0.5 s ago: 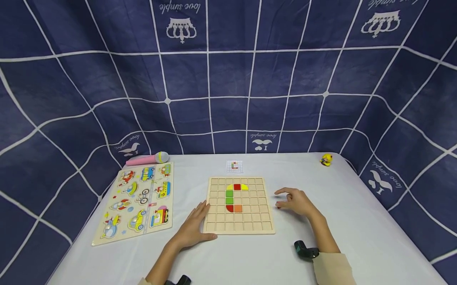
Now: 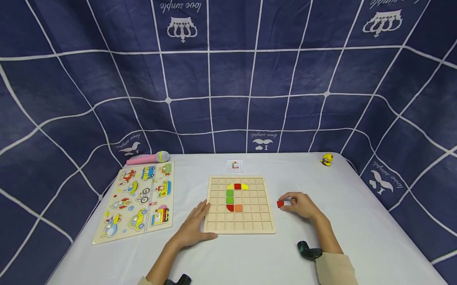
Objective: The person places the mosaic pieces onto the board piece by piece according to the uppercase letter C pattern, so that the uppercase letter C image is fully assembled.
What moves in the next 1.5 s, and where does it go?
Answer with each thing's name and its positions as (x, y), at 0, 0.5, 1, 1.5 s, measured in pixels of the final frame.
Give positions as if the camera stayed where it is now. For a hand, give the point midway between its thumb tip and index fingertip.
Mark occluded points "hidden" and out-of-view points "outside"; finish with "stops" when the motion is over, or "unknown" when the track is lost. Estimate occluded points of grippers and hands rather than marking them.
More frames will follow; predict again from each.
red mosaic piece: (281, 203) (279, 202) (257, 199) (247, 207)
right hand: (279, 208) (277, 205) (255, 203) (245, 210)

